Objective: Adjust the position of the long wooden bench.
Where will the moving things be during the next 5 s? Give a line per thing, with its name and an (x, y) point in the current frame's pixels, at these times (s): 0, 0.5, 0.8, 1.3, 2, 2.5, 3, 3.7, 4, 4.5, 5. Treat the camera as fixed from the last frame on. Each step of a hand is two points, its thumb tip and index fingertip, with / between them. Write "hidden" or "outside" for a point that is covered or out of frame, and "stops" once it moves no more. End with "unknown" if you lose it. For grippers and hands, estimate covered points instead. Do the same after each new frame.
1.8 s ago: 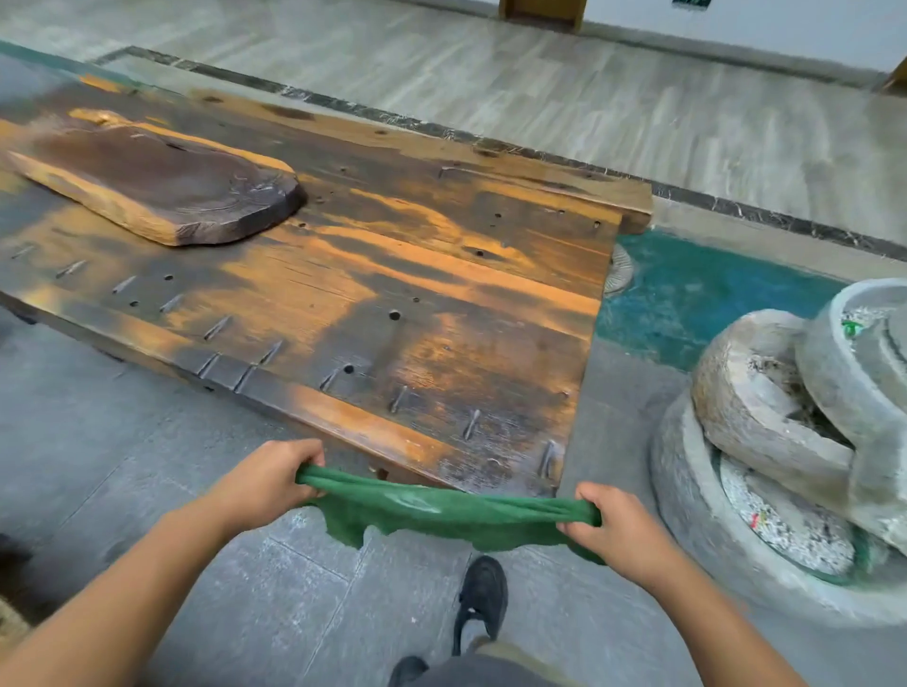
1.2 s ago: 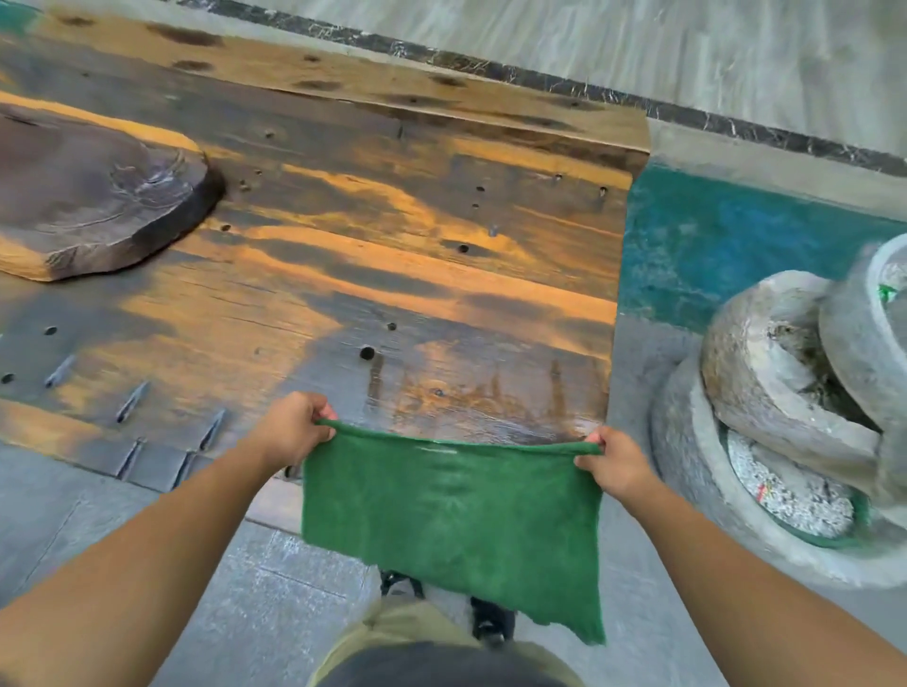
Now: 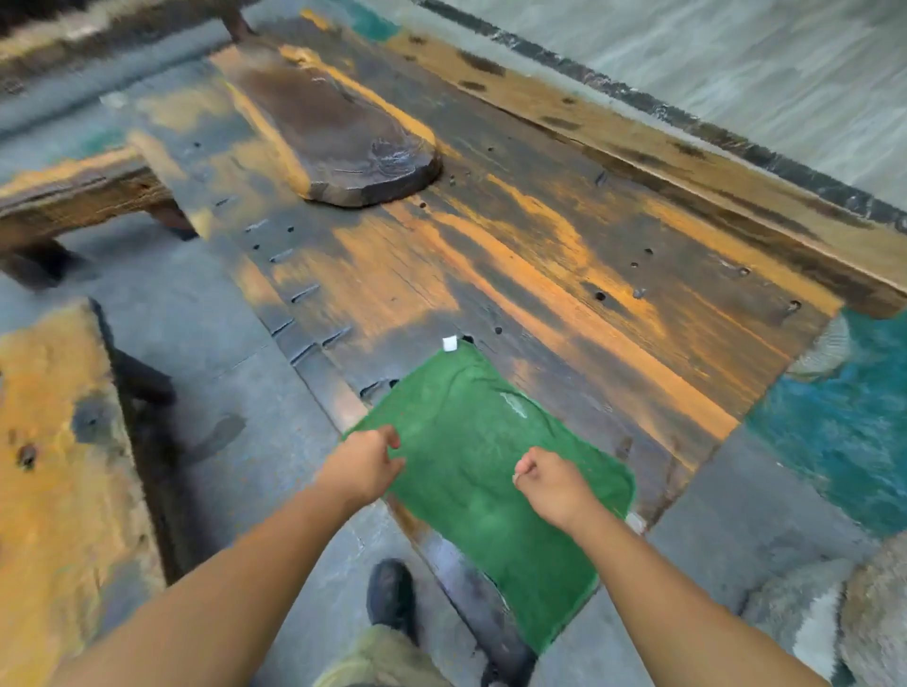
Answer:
long wooden bench with backrest: (64, 482) (64, 482) (64, 482) (64, 482) (64, 482) (64, 482) (64, 482) outside outside outside outside
left hand: (394, 458)/(392, 445) outside outside unknown
right hand: (517, 479)/(515, 481) outside outside outside unknown

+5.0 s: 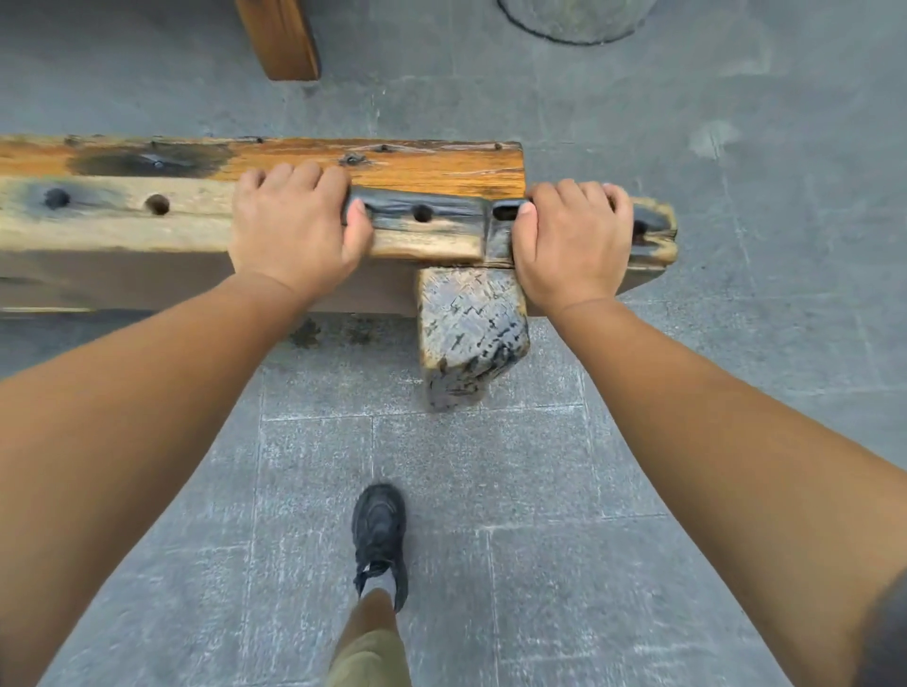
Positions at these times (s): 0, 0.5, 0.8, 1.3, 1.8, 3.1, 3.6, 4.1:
long wooden bench with backrest: (255, 227) (254, 213) (236, 204) (226, 196) (49, 213) stops
left hand: (352, 201)/(328, 197) (361, 162)/(337, 166) (369, 145)/(342, 155) (380, 158)/(347, 155) (245, 228)/(260, 201) outside outside outside
right hand: (533, 198)/(540, 207) (534, 170)/(537, 173) (540, 148)/(542, 154) (520, 161)/(551, 170) (304, 296)/(341, 259) outside outside outside

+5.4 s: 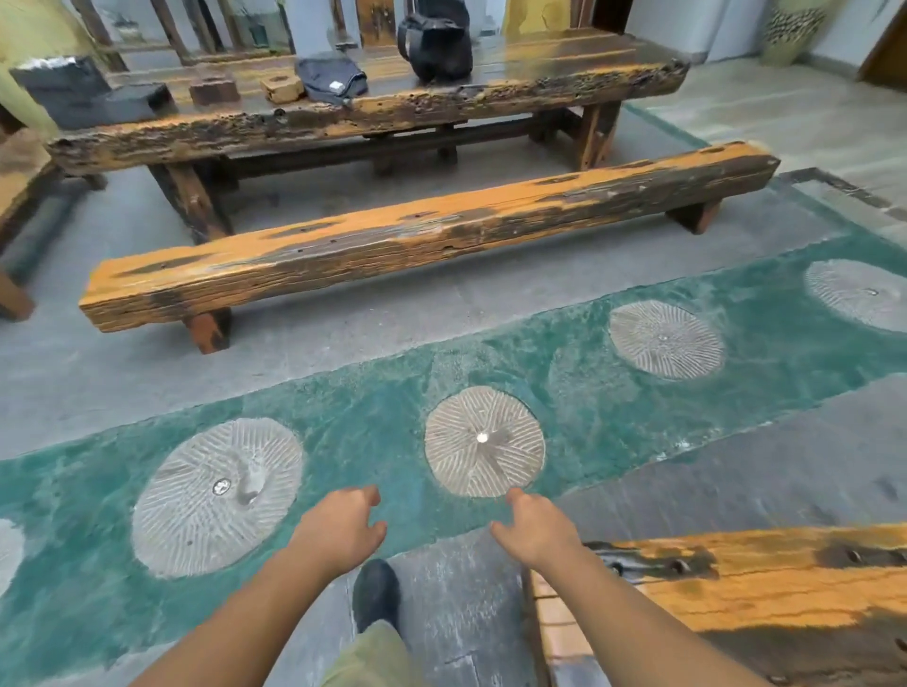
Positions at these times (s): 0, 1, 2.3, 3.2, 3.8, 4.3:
short low wooden bench: (751, 602) (751, 602) (752, 607) (767, 657) (794, 665) (787, 663)
left hand: (382, 521)/(375, 500) (682, 360)/(693, 366) (643, 539)/(688, 575) (653, 597)/(698, 635) (660, 606)/(716, 667) (688, 613)/(705, 652)
right hand: (492, 522)/(511, 509) (671, 437)/(687, 477) (595, 544)/(616, 586) (598, 605)/(651, 671) (603, 633)/outside (629, 639)/outside

